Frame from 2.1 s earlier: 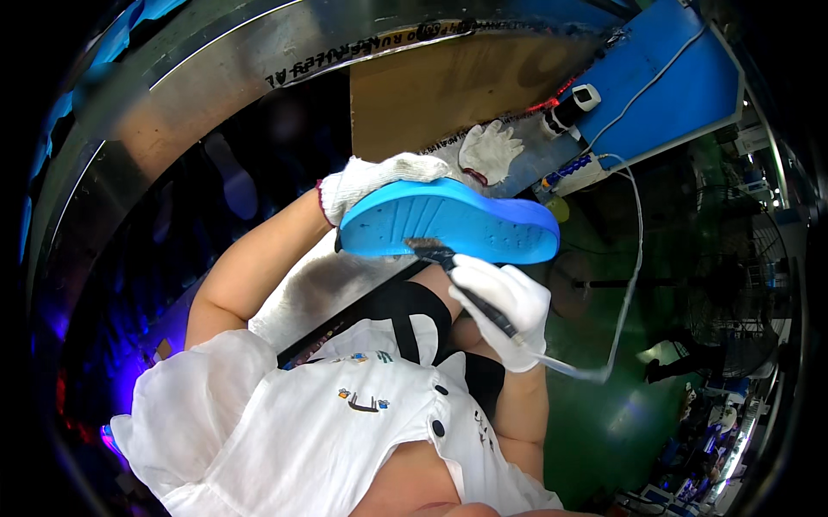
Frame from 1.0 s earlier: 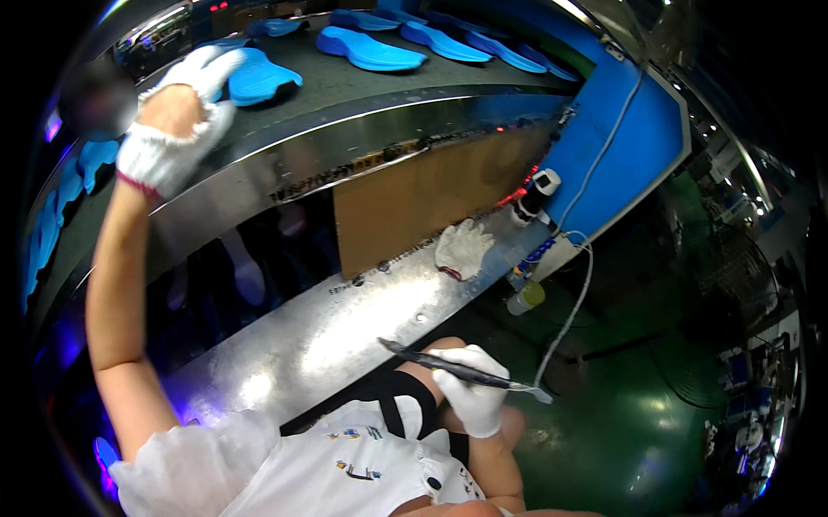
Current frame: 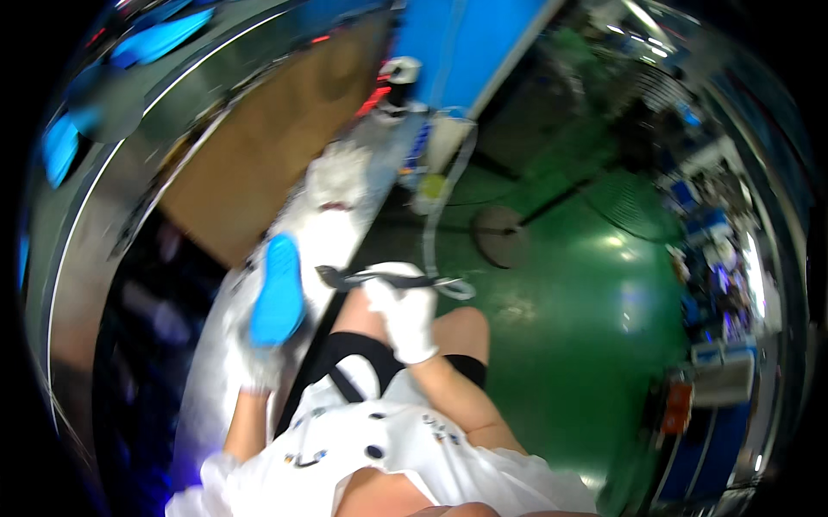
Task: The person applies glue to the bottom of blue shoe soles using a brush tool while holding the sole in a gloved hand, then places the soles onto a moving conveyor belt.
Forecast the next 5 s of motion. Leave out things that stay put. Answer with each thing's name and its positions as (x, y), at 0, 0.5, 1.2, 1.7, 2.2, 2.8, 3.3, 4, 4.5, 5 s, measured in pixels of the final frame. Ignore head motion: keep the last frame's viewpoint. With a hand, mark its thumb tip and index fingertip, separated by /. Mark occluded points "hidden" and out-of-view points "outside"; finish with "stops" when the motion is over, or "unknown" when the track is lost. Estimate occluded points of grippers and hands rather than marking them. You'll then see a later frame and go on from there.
black glue brush with tube: (378, 279) (328, 284) (318, 356) (331, 379) (328, 361) (350, 365) (366, 346) (399, 329) (356, 318) (390, 287)
blue shoe sole: (278, 292) (309, 271) (298, 264) (288, 260) (331, 277) (322, 278) (294, 277) (160, 272) hidden hidden
left hand: (233, 314)/(267, 309) (270, 293)/(321, 275) (262, 289)/(318, 274) (250, 272)/(322, 259) (267, 262)/(317, 261) (267, 255)/(293, 260) (252, 236)/(300, 246) (103, 284)/(199, 226) unknown
right hand: (368, 283)/(369, 271) (319, 285)/(319, 274) (318, 361)/(303, 348) (318, 371)/(310, 361) (325, 367)/(312, 359) (354, 367)/(337, 358) (384, 350)/(347, 336) (394, 351)/(392, 311) (356, 332)/(352, 312) (380, 297)/(381, 275)

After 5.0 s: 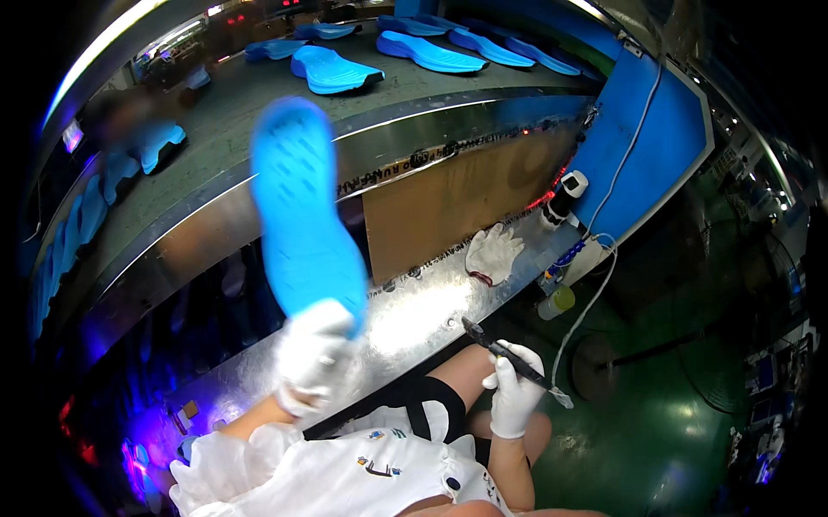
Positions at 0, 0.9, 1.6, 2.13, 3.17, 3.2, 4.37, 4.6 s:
black glue brush with tube: (508, 357) (481, 322) (433, 373) (444, 371) (439, 380) (444, 374) (463, 385) (473, 382)
blue shoe sole: (305, 220) (446, 326) (449, 313) (448, 303) (472, 322) (474, 323) (460, 319) (456, 310)
left hand: (346, 336)/(338, 325) (410, 314)/(460, 328) (404, 305)/(459, 319) (418, 296)/(465, 316) (448, 283)/(479, 298) (448, 284)/(479, 300) (456, 276)/(471, 282) (444, 255)/(453, 280)
right hand: (498, 360)/(506, 344) (466, 322)/(476, 317) (429, 374)/(433, 359) (440, 367)/(448, 358) (436, 383)/(432, 367) (440, 380)/(437, 364) (462, 392)/(453, 373) (470, 384)/(468, 368)

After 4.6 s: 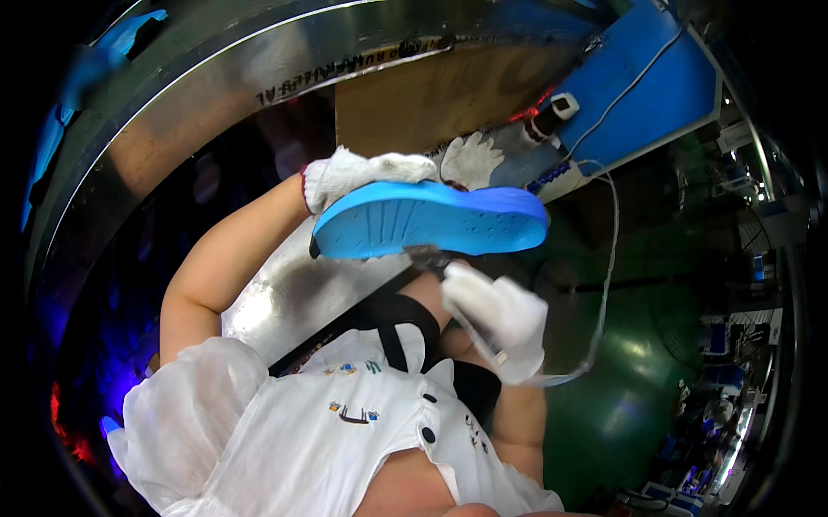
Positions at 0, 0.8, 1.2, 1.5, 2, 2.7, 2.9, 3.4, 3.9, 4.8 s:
black glue brush with tube: (458, 306) (463, 294) (446, 293) (465, 256) (458, 248) (435, 251) (464, 265) (413, 305) (414, 307) (408, 315)
blue shoe sole: (431, 221) outside stops
blue shoe sole: hidden (138, 5) (150, 21) (273, 144) (370, 218) (424, 215) (423, 219) (426, 218) (429, 211) (451, 248)
left hand: (420, 158)/(428, 186) (275, 30)/outside (146, 49)/(139, 47) (295, 239)/(302, 213) (342, 227)/(347, 204) (370, 213)/(430, 229) (368, 220)/(428, 229) (374, 216)/(436, 237) (380, 197)/(449, 233) (408, 197)/(440, 225)
right hand: (454, 308)/(453, 290) (447, 300)/(456, 281) (431, 296)/(442, 279) (453, 254)/(458, 240) (446, 251)/(452, 242) (425, 250)/(437, 241) (442, 258)/(451, 250) (408, 302)/(408, 290) (402, 301)/(408, 291) (397, 320)/(395, 304)

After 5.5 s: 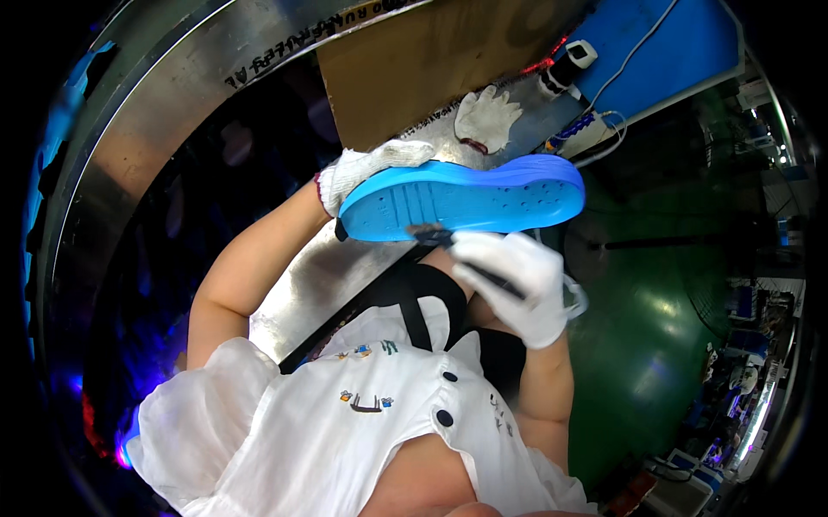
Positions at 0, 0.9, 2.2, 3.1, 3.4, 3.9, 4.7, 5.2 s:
black glue brush with tube: (472, 264) (482, 283) (506, 280) (508, 248) (511, 231) (480, 221) (475, 208) (430, 256)
blue shoe sole: (461, 202) (459, 199) (348, 1) hidden hidden hidden hidden hidden
blue shoe sole: hidden hidden hidden (142, 16) (370, 171) (389, 187) (425, 189) (418, 176)
left hand: (423, 152)/(437, 174) (431, 145)/(459, 164) outside (163, 70)/(158, 32) (383, 284)/(387, 276) (345, 189)/(406, 204) (370, 204)/(434, 206) (410, 195)/(452, 193)
right hand: (462, 274)/(465, 251) (465, 283)/(463, 262) (481, 298)/(495, 270) (493, 253)/(500, 231) (497, 236)/(505, 219) (475, 219)/(480, 211) (437, 218)/(446, 202) (416, 257)/(422, 243)

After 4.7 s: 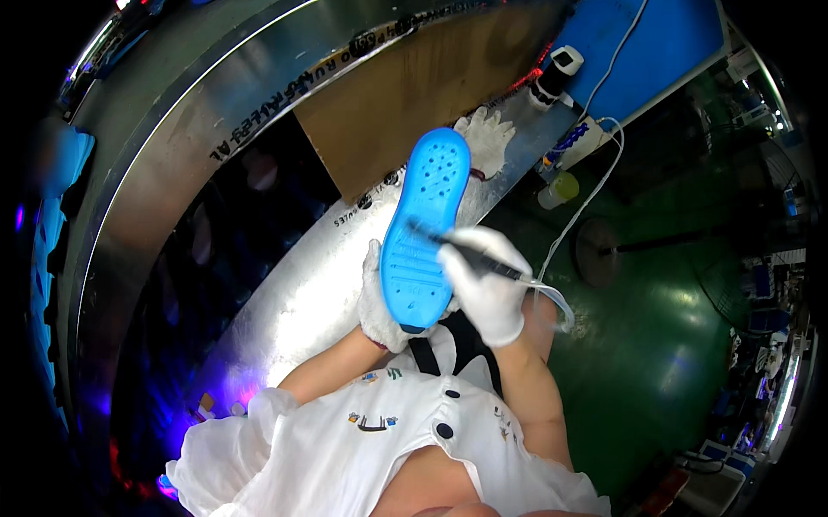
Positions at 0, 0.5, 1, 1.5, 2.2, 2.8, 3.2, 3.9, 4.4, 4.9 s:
black glue brush with tube: (468, 253) (428, 307) (415, 325) (425, 325) (443, 307) (452, 311) (489, 303) (487, 297) (411, 222) (396, 232)
blue shoe sole: (423, 229) (416, 217) (415, 206) (414, 205) (454, 248) (442, 236) (436, 221) (206, 3) (191, 23) (191, 23)
left hand: (367, 256)/(432, 247) (404, 244)/(448, 233) (365, 218)/(431, 216) (340, 213)/(421, 203) (388, 214)/(420, 217) (405, 190)/(428, 210) (382, 171)/(410, 191) (106, 93)/outside unknown
right hand: (432, 267)/(439, 252) (415, 309)/(419, 295) (399, 319)/(407, 308) (412, 317)/(420, 307) (424, 320)/(420, 300) (452, 321)/(444, 302) (479, 304)/(478, 288) (472, 311)/(478, 289) (406, 228)/(404, 216) (392, 236)/(389, 230)

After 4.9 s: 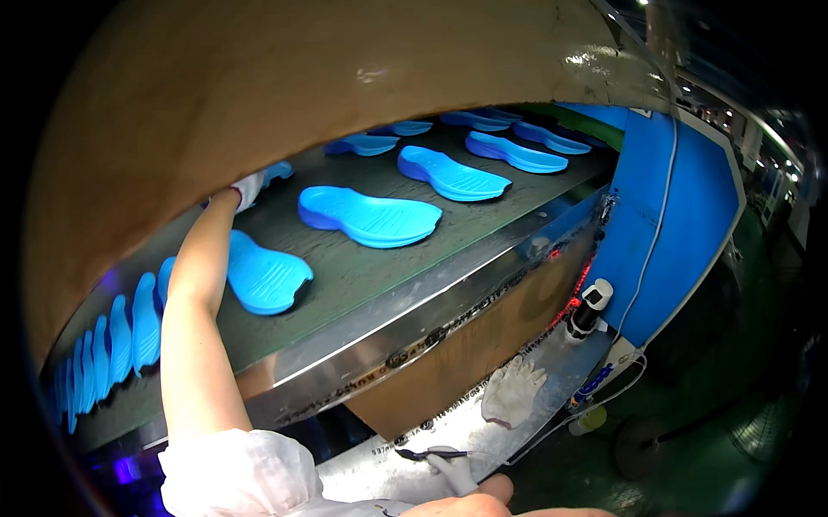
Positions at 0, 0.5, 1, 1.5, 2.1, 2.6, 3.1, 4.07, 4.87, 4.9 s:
black glue brush with tube: (431, 454) (430, 456) (429, 453) (430, 448) (434, 442) (460, 460) (533, 467) (438, 511) outside outside
blue shoe sole: (267, 274) (267, 274) (267, 274) (267, 274) (260, 253) (243, 278) (243, 278) hidden hidden hidden
blue shoe sole: (193, 298) (193, 298) (193, 298) (193, 298) (193, 298) (194, 283) (416, 462) (445, 457) (440, 452) (438, 453)
left hand: (265, 168)/(258, 171) (281, 192)/(265, 186) (247, 201)/(228, 200) (279, 165)/(261, 185) (345, 285)/(353, 276) (205, 336)/(199, 329) outside (400, 463)/(446, 465) (411, 467)/(449, 469) (412, 468)/(451, 470)
right hand: (427, 457)/(426, 450) (425, 460)/(424, 453) (426, 458)/(425, 451) (426, 451)/(425, 445) (427, 445)/(427, 439) (459, 462)/(456, 454) (528, 469)/(532, 454) (432, 505)/(434, 499) outside outside

